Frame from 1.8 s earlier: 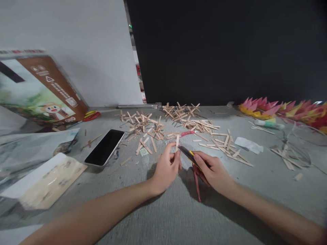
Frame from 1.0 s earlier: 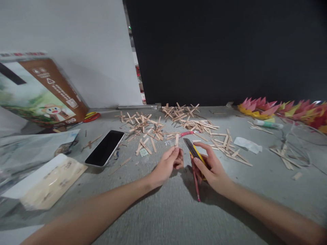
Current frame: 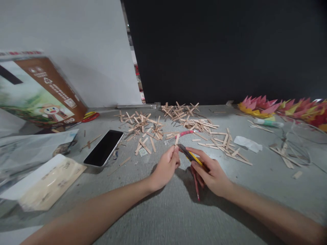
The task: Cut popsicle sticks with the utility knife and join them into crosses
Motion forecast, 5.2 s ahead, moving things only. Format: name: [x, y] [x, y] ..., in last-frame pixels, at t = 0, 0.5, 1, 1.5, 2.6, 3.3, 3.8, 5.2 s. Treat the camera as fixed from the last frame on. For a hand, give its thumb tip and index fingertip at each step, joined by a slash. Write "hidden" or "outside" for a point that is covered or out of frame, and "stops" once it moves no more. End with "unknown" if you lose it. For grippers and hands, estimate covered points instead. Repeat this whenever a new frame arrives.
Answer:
left hand: [180, 147]/[179, 158] [180, 147]/[179, 158] [176, 146]/[182, 148] [178, 148]/[183, 150] [174, 147]/[177, 142] [172, 143]/[173, 146] [173, 146]/[174, 145] [174, 149]/[178, 149]
right hand: [192, 163]/[186, 149] [193, 162]/[187, 149] [193, 160]/[187, 148] [193, 157]/[187, 148] [194, 159]/[188, 152] [194, 155]/[190, 153] [193, 160]/[187, 146] [193, 159]/[185, 148]

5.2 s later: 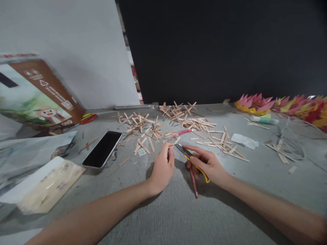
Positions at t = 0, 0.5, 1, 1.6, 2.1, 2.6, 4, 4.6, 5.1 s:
yellow and black utility knife: [191, 159] [191, 159] [190, 157] [189, 157] [189, 157] [203, 156] [192, 162] [197, 164] [191, 156]
wooden popsicle stick: [175, 143] [175, 143] [175, 142] [174, 141] [174, 141] [184, 150] [185, 154] [180, 144] [177, 142]
left hand: [173, 148]/[176, 148] [173, 148]/[176, 149] [172, 146]/[174, 148] [173, 145]/[174, 147] [174, 146]/[174, 147] [182, 152]/[183, 155] [190, 164]/[187, 162] [176, 146]/[177, 151] [176, 146]/[178, 154]
right hand: [191, 157]/[183, 147] [190, 158]/[182, 147] [190, 157]/[183, 146] [189, 157]/[182, 146] [190, 156]/[183, 146] [192, 156]/[189, 149] [195, 160]/[187, 158] [193, 160]/[189, 157] [193, 161]/[184, 150]

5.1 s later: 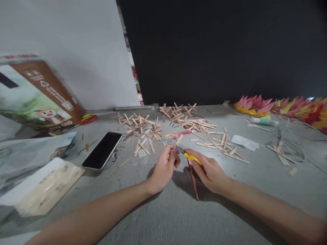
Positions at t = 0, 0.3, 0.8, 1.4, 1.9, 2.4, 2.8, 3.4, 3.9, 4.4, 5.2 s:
yellow and black utility knife: [191, 157] [191, 158] [190, 158] [190, 161] [188, 157] [194, 152] [193, 156] [192, 157] [192, 159] [193, 161] [197, 163]
wooden popsicle stick: [178, 143] [177, 143] [178, 144] [178, 143] [177, 143] [169, 139] [175, 142] stops
left hand: [176, 147]/[178, 156] [177, 149]/[178, 156] [175, 150]/[177, 157] [173, 150]/[177, 154] [174, 148]/[177, 155] [169, 141]/[173, 145] [175, 146]/[175, 146] [176, 148]/[175, 150] [175, 148]/[174, 151] [174, 148]/[174, 152] [172, 147]/[172, 150]
right hand: [193, 163]/[185, 152] [193, 164]/[184, 152] [193, 164]/[184, 153] [191, 167]/[182, 155] [192, 165]/[184, 151] [197, 158]/[190, 148] [196, 154]/[187, 150] [195, 154]/[185, 148] [193, 156]/[185, 149] [192, 155]/[183, 149] [192, 156]/[185, 159]

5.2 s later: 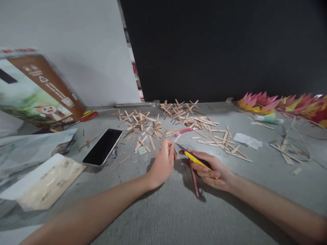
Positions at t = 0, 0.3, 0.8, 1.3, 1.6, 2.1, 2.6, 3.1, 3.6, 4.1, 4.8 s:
yellow and black utility knife: [198, 161] [197, 161] [199, 146] [199, 148] [202, 145] [208, 140] [203, 142] stops
wooden popsicle stick: [176, 140] [171, 138] [185, 151] [187, 151] [189, 151] [192, 157] [195, 163] [194, 165] [193, 167] [191, 165] [188, 164]
wooden popsicle stick: [145, 146] [145, 146] [145, 146] [145, 146] [145, 146] [145, 146] [145, 146] [145, 146] [148, 147] [148, 147] [163, 159]
wooden popsicle stick: hidden hidden hidden hidden hidden hidden hidden hidden hidden [146, 148] [162, 160]
left hand: [173, 144]/[173, 147] [171, 141]/[170, 143] [181, 150]/[182, 154] [186, 152]/[184, 157] [185, 151]/[183, 157] [181, 147]/[179, 154] [194, 174]/[193, 177] [148, 162]/[148, 151] [142, 151]/[141, 153] [139, 147]/[140, 150] [153, 154]/[152, 156]
right hand: [193, 154]/[186, 156] [195, 151]/[186, 153] [192, 150]/[192, 152] [191, 152]/[194, 156] [193, 151]/[196, 153] [198, 147]/[202, 150] [197, 148]/[199, 150] [196, 148]/[198, 152] [194, 149]/[198, 154] stops

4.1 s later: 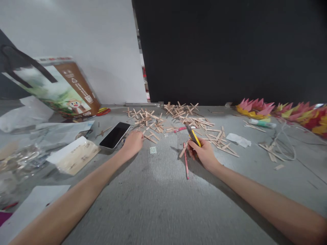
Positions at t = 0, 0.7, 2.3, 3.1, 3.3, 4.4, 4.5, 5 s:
yellow and black utility knife: [194, 136] [194, 136] [191, 138] [191, 138] [192, 138] [194, 138] [194, 138] [184, 152]
wooden popsicle stick: [151, 140] [163, 150] [167, 156] [166, 160] [167, 159] [170, 156] [174, 154] [171, 141]
wooden popsicle stick: [149, 136] [160, 145] [163, 146] [160, 157] [161, 162] stops
left hand: [143, 139]/[143, 141] [154, 145]/[153, 147] [158, 146]/[159, 150] [155, 155]/[153, 159] unknown
right hand: [187, 141]/[189, 146] [187, 141]/[189, 147] [186, 142]/[188, 147] [186, 143]/[187, 147] [186, 142]/[188, 147] [186, 142]/[189, 146] [186, 142]/[188, 146] [183, 154]/[179, 150]

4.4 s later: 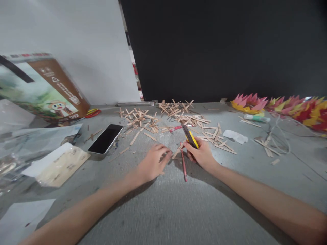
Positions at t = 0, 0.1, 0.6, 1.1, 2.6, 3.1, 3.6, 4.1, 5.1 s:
yellow and black utility knife: [191, 138] [190, 138] [181, 153] stops
wooden popsicle stick: [167, 158] [170, 156] [167, 142] [166, 142] [163, 141] [165, 143] [166, 143] [166, 144] [163, 143]
left hand: [173, 154]/[173, 158] [174, 154]/[175, 161] [165, 150]/[167, 154] [162, 150]/[165, 154] [161, 150]/[163, 149] [162, 152]/[164, 151] [162, 151]/[165, 150] [162, 153]/[165, 152] [163, 149]/[163, 155]
right hand: [183, 142]/[186, 146] [183, 143]/[185, 147] [180, 156]/[176, 151] [180, 155]/[175, 147] stops

